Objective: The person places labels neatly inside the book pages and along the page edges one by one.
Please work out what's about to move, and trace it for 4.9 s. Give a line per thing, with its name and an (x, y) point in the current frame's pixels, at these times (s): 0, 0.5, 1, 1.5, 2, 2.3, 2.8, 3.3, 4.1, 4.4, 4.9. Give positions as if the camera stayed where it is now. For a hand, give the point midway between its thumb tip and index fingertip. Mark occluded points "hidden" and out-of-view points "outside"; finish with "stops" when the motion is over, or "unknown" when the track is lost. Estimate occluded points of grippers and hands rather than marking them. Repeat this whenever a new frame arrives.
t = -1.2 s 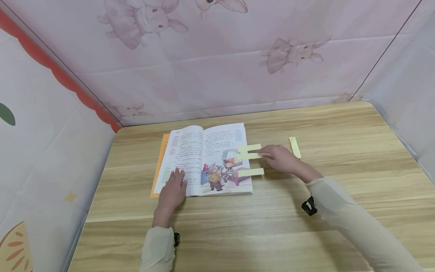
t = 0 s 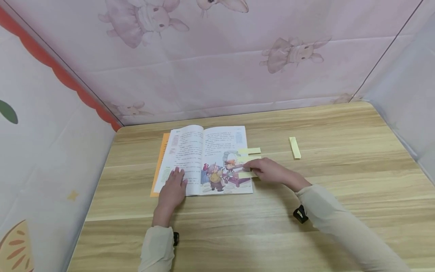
children's book with orange cover: (203, 162) (203, 162) (203, 161) (203, 160) (203, 160) (203, 159) (202, 159) (203, 159) (204, 157) (205, 156) (211, 155)
left hand: (182, 174) (181, 174) (179, 172) (165, 170) (156, 176) (156, 178) (152, 175) (151, 175) (150, 170) (153, 167) (169, 158)
right hand: (245, 168) (245, 169) (245, 169) (245, 169) (245, 169) (246, 167) (256, 159) (275, 152) (279, 152) stops

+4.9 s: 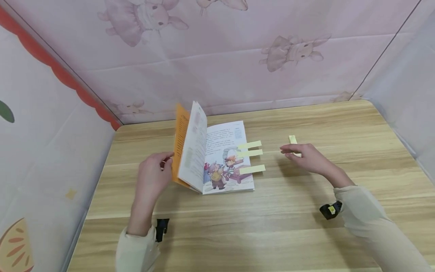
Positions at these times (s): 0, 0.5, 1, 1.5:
children's book with orange cover: (211, 153) (222, 154) (224, 152) (225, 156)
left hand: (169, 156) (195, 155) (229, 167) (239, 176)
right hand: (280, 151) (283, 152) (287, 154) (290, 158)

